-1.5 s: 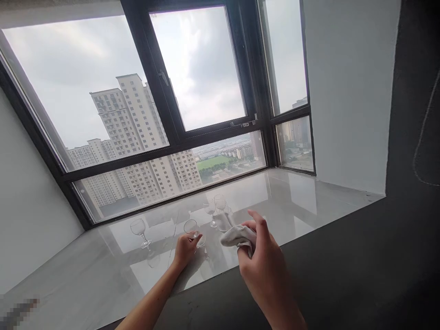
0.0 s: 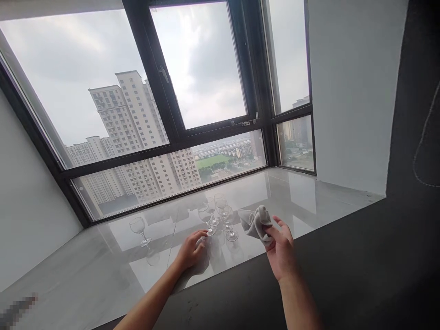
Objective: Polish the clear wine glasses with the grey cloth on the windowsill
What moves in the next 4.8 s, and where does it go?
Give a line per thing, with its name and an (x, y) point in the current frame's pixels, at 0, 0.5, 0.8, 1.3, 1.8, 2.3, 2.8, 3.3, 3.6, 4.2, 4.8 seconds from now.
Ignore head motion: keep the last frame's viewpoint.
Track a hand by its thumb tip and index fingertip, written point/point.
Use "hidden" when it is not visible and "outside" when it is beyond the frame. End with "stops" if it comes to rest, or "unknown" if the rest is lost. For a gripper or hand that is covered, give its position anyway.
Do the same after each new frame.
grey cloth: (257, 225) (260, 227) (261, 228) (256, 229) (243, 231) (227, 239) (212, 245) (211, 245) (224, 236) (268, 229) (262, 235)
clear wine glass: (140, 230) (139, 231) (138, 232) (207, 248) (207, 248) (207, 248) (205, 250) (205, 250) (201, 243) (199, 239) (197, 234)
right hand: (264, 223)/(273, 215) (268, 222)/(273, 217) (270, 221)/(271, 217) (265, 222)/(265, 219) (253, 225)/(254, 226) (235, 227)/(235, 222) (214, 240)/(219, 229) (215, 242)/(219, 226) (228, 230)/(234, 220) (274, 222)/(281, 222) (269, 228)/(276, 228)

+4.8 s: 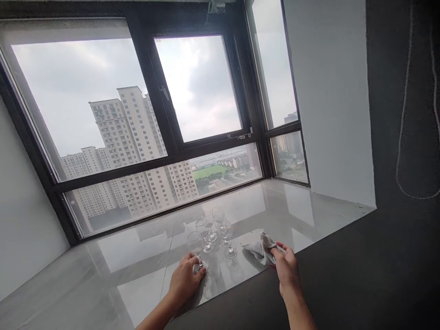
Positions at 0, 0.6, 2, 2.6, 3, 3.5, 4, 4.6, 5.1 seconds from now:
clear wine glass: (203, 233) (203, 233) (212, 233) (204, 232) (172, 247) (160, 248) stops
clear wine glass: (196, 251) (162, 239) hidden (166, 236) stops
clear wine glass: (228, 237) (228, 237) (228, 237) (228, 237) (228, 237) (228, 237) (228, 237) (205, 253) (156, 276)
left hand: (202, 268)/(201, 268) (169, 248)/(165, 250) (208, 237)/(204, 239) (206, 239)/(206, 244) (175, 252)/(175, 257) (163, 256)/(161, 262) (224, 263)/(225, 253) (218, 277)/(217, 264) (168, 289)/(168, 282)

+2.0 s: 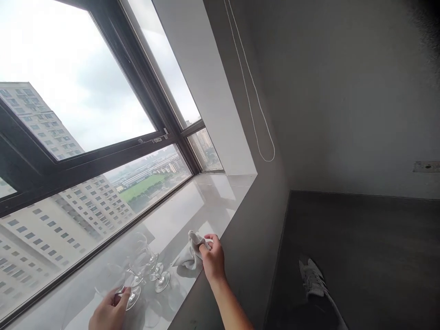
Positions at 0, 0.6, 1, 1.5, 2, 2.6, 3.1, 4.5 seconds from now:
clear wine glass: (124, 282) (104, 294) outside outside outside stops
clear wine glass: (154, 270) (154, 270) (154, 270) (154, 270) (154, 270) (115, 324) outside outside
left hand: (127, 286)/(125, 291) (123, 293)/(126, 300) outside outside (147, 314)/(151, 295) outside/(142, 321) outside (135, 296)/(146, 276)

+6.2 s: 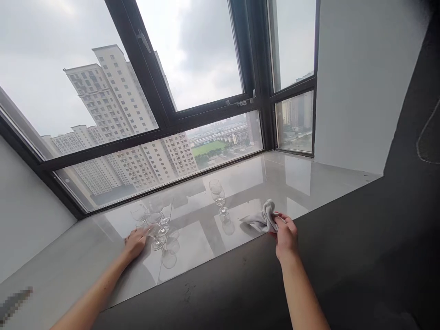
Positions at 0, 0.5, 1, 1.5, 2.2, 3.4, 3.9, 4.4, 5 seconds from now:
clear wine glass: (137, 232) (141, 217) stops
clear wine glass: (220, 199) (220, 199) (220, 200) (187, 234) (124, 253) (135, 227) stops
clear wine glass: (216, 190) (216, 190) (216, 190) (216, 190) (216, 190) (216, 190) (216, 191) (209, 212) (145, 255)

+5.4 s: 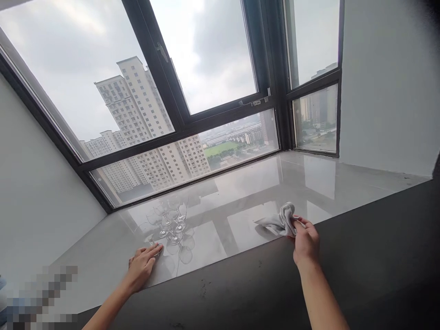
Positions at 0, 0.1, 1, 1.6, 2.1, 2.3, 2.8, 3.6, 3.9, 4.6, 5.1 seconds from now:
grey cloth: (280, 222) (280, 223) (279, 222) (277, 222) (278, 220) (277, 219) (271, 215) (269, 212) (261, 215) (255, 217) (254, 213)
clear wine glass: (172, 228) (172, 228) (171, 228) (179, 231) (228, 205) (220, 205) (224, 207) (234, 210) (238, 214) stops
left hand: (153, 259)/(162, 248) (153, 257)/(162, 246) (177, 232)/(171, 241) (188, 230)/(186, 237) (224, 211)/(223, 217) (221, 211)/(222, 214) (227, 212)/(227, 215) (231, 215)/(231, 217) (233, 215)/(232, 215) (235, 217)/(238, 215) (236, 216)/(234, 218)
right hand: (292, 218)/(295, 216) (291, 218)/(294, 216) (290, 216)/(292, 216) (290, 216)/(292, 215) (291, 215)/(292, 215) (290, 215)/(292, 215) (281, 210)/(282, 208) (278, 209)/(281, 202) (266, 213)/(271, 207) (260, 220)/(265, 208) (261, 215)/(265, 205)

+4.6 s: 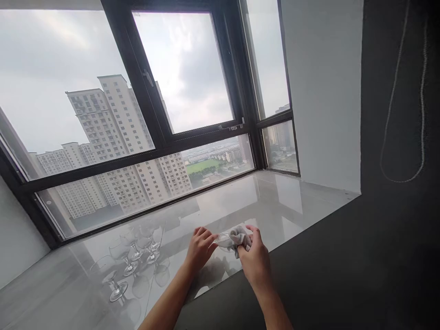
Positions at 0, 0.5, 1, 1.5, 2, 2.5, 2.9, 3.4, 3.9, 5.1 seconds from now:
grey cloth: (235, 238) (234, 235) (237, 238) (234, 237) (236, 238) (243, 234) (245, 234) (244, 234) (246, 235) (244, 238)
clear wine glass: (223, 240) (221, 238) (216, 226) (218, 234) (210, 236) (199, 225) (201, 226) (203, 226) (207, 220) (210, 216)
left hand: (216, 240)/(219, 238) (216, 239)/(215, 241) (214, 234)/(211, 242) (220, 239)/(214, 249) (211, 233)/(214, 235) (206, 226)/(204, 230) (207, 228)/(206, 233) (207, 232)/(203, 233) (212, 238)/(215, 237) (200, 247)/(205, 240)
right hand: (240, 241)/(244, 228) (240, 236)/(244, 225) (239, 237)/(249, 228) (232, 237)/(241, 228) (239, 238)/(246, 231) (243, 235)/(250, 228) (244, 233)/(252, 226) (244, 234)/(253, 228) (245, 235)/(254, 229) (242, 236)/(249, 231)

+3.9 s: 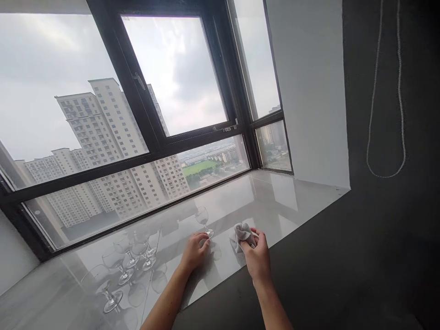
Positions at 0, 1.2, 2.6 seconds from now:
clear wine glass: (104, 286) (104, 286) (196, 265)
left hand: (209, 240)/(212, 239) (197, 250)/(202, 243) (181, 266)/(187, 265)

